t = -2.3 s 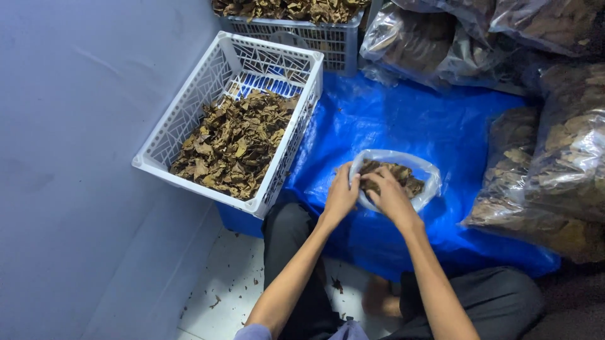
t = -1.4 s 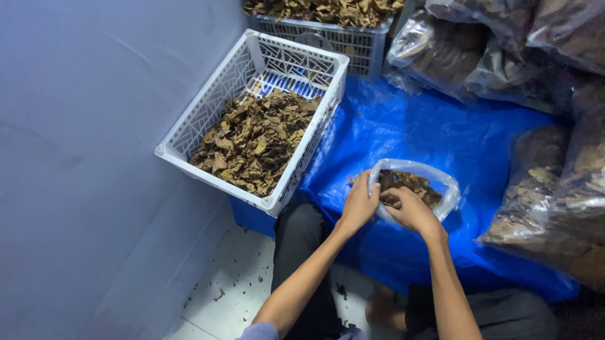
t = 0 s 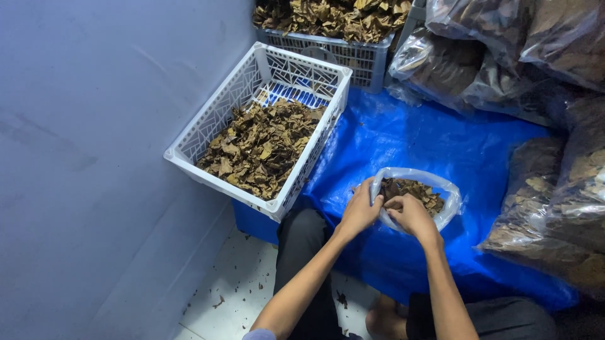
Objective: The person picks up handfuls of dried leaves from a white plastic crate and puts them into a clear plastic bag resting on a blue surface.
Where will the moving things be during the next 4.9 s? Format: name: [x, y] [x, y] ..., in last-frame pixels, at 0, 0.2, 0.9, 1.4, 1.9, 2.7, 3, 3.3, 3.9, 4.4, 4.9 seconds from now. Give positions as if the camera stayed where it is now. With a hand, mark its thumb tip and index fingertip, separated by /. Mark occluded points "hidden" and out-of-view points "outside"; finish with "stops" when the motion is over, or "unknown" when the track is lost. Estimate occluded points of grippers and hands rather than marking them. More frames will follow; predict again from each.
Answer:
handful of dried leaves: hidden hidden hidden hidden hidden [259, 103] [258, 106] [260, 108] [261, 106] [262, 94] [273, 98]
left hand: [380, 195]/[373, 178] [381, 198]/[370, 179] [229, 143]/[221, 140] [237, 119]/[226, 124] [246, 105]/[236, 103] [245, 95]/[248, 101] [242, 87]/[253, 99] [251, 101]/[256, 108] [254, 93]/[258, 101] [254, 83]/[259, 87] [251, 82]/[256, 88]
right hand: [390, 211]/[388, 207] [399, 209]/[399, 208] [268, 132]/[272, 113] [248, 114]/[270, 107] [272, 82]/[292, 88] [254, 112]/[257, 98] [249, 112]/[252, 102] [255, 109]/[259, 105] [256, 108]/[256, 100] [259, 75]/[260, 73] [279, 75]/[279, 82]

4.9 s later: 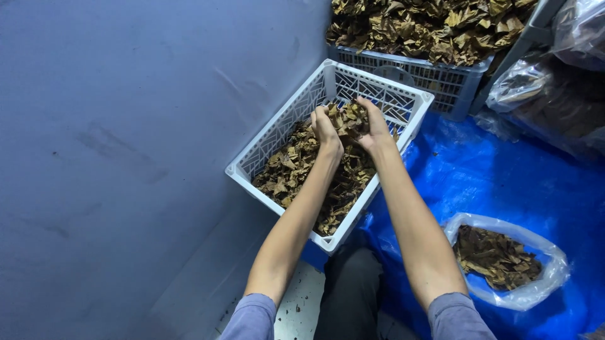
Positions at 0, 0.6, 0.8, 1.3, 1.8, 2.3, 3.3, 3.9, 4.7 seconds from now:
handful of dried leaves: [348, 121] [352, 113] [353, 111] [489, 252] [511, 264] hidden hidden hidden hidden
left hand: [328, 104]/[331, 110] [345, 103]/[346, 93] [351, 99]/[350, 92] [472, 229]/[460, 224] [543, 235]/[501, 231] [476, 260]/[462, 220] [460, 242]/[448, 219] [304, 180]/[306, 165] [305, 156]/[303, 157]
right hand: [358, 96]/[355, 103] [354, 94]/[349, 98] [346, 100]/[348, 97] [497, 242]/[504, 237] [550, 249]/[534, 248] [502, 261]/[504, 243] [480, 264]/[478, 256] [349, 218]/[347, 191] [322, 175]/[318, 166]

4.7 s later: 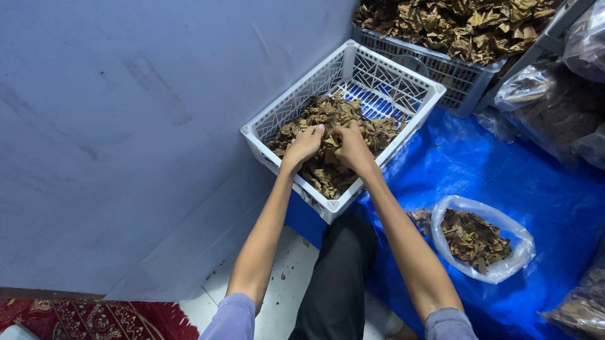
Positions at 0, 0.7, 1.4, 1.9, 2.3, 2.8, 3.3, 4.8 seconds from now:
small clear plastic bag: [481, 239] [481, 239] [481, 239] [481, 239] [481, 239] [481, 239] [481, 239] [465, 229]
handful of dried leaves: [329, 141] [337, 131] [334, 112] [327, 114] [328, 119] [418, 184] [474, 230] hidden
left hand: [324, 124]/[318, 128] [314, 113]/[316, 109] [298, 118]/[321, 112] [297, 109]/[302, 93] [303, 106]/[322, 99] [413, 150]/[433, 155] [479, 198]/[460, 202] [468, 253]/[473, 238]
right hand: [335, 148]/[332, 139] [350, 108]/[355, 114] [349, 89]/[340, 94] [339, 90]/[353, 106] [344, 107]/[334, 108] [437, 169]/[435, 167] [507, 224]/[521, 236] [501, 247]/[512, 236]

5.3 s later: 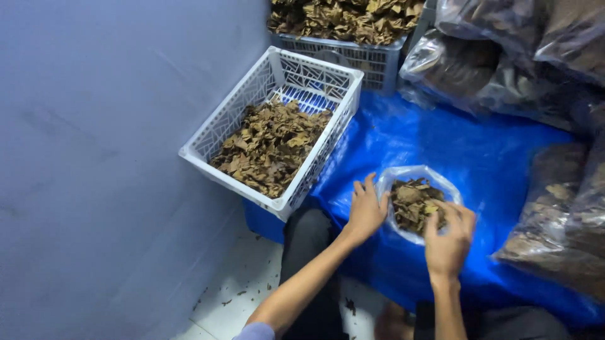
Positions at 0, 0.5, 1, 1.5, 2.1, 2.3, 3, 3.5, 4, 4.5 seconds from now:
small clear plastic bag: [418, 203] [419, 204] [417, 206] [416, 206] [414, 208] [413, 212] [410, 218] [415, 208] stops
left hand: [387, 193]/[372, 174] [390, 195]/[389, 184] [386, 193]/[378, 183] [387, 195]/[387, 183] [390, 199]/[392, 179] [396, 223]/[366, 210] [423, 255]/[424, 249] [417, 288]/[425, 287] [239, 155]/[241, 147] [238, 125]/[245, 133]
right hand: [433, 217]/[434, 204] [393, 212]/[396, 199] [391, 212]/[397, 194] [406, 216]/[400, 201] [388, 215]/[394, 204] [392, 214]/[399, 204] [387, 214]/[390, 198] [400, 204]/[403, 185] [382, 210]/[377, 199] [254, 148]/[260, 113]

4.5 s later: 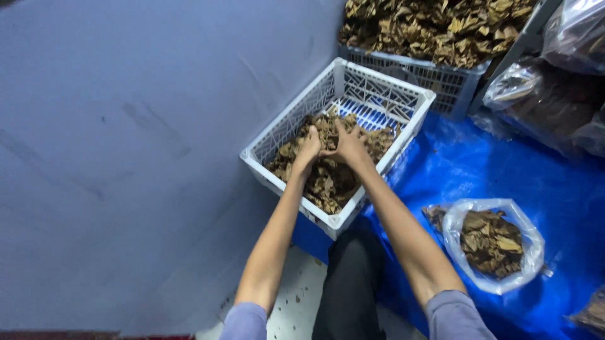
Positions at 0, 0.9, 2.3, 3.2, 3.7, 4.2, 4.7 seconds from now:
handful of dried leaves: [327, 139] [329, 133] [404, 140] [501, 232] hidden hidden hidden
left hand: [313, 126]/[314, 134] [303, 119]/[313, 119] [384, 123]/[406, 119] [511, 212]/[504, 206] [513, 263]/[523, 237] [500, 267]/[500, 253] [504, 271]/[513, 248]
right hand: [326, 152]/[336, 117] [330, 124]/[336, 115] [404, 143]/[408, 144] [526, 222]/[530, 226] [533, 251]/[558, 247] [524, 254]/[534, 242] [532, 248]/[526, 245]

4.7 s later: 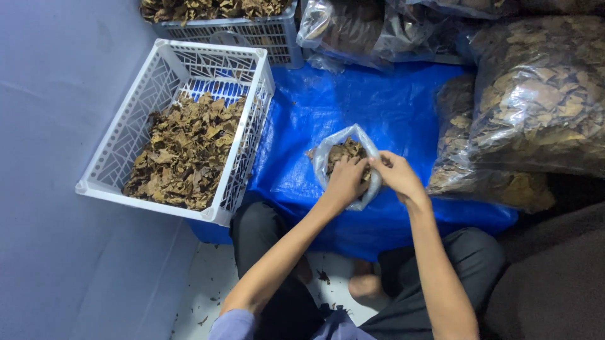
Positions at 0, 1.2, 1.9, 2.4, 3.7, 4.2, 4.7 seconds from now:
small clear plastic bag: [347, 165] [350, 164] [354, 163] [352, 165] [347, 161] [342, 169] [351, 178]
left hand: [369, 184]/[367, 162] [328, 152]/[303, 142] [330, 147]/[332, 146] [324, 145]/[325, 153] [369, 179]/[369, 164] [361, 186]/[361, 164] [367, 195]/[366, 174]
right hand: [371, 157]/[371, 156] [371, 158]/[387, 132] [351, 178]/[339, 160] [338, 163]/[333, 154] [374, 164]/[378, 161] [361, 175]/[373, 164] [354, 148]/[350, 137]

